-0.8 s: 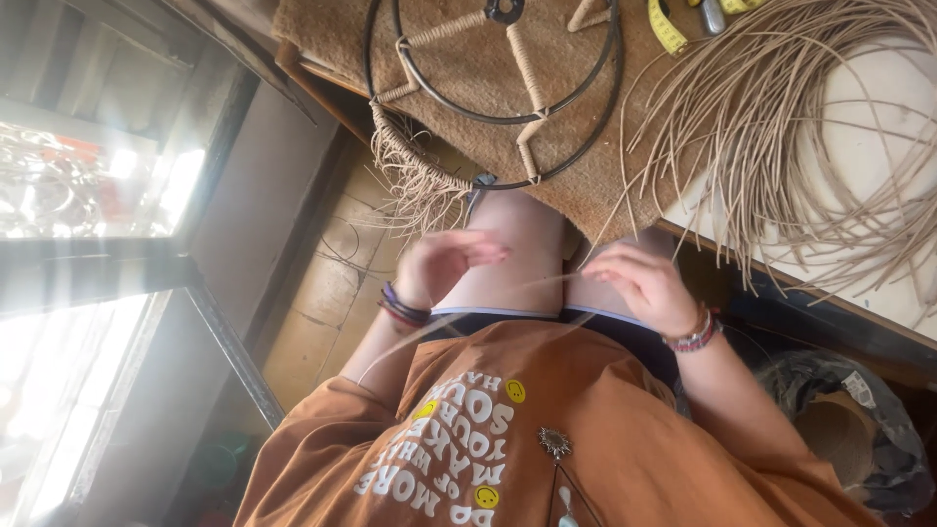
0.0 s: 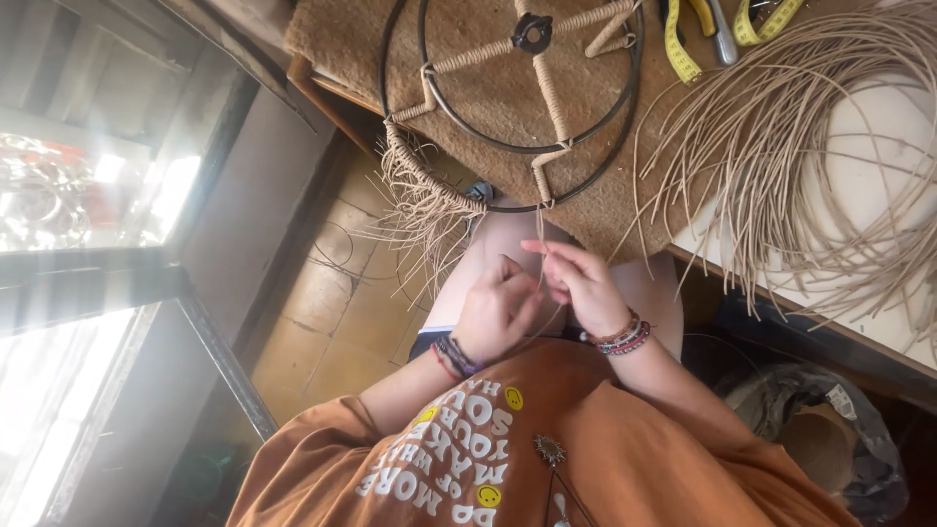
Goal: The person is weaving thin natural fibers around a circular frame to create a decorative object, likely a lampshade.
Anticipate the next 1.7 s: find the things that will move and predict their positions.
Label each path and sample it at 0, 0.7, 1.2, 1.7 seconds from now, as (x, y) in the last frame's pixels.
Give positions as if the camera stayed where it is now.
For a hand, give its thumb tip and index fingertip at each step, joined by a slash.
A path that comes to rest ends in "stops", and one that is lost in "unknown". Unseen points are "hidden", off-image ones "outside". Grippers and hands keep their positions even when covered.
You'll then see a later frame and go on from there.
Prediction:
single thin beige fiber strand: (542, 252) (525, 237) (510, 236) (506, 218)
left hand: (542, 296)/(537, 293) (455, 199)/(487, 193) (470, 217)/(495, 245) (389, 114)/(412, 158)
right hand: (550, 256)/(528, 243) (541, 244)/(530, 244) (523, 241)/(518, 236) (522, 242)/(540, 259)

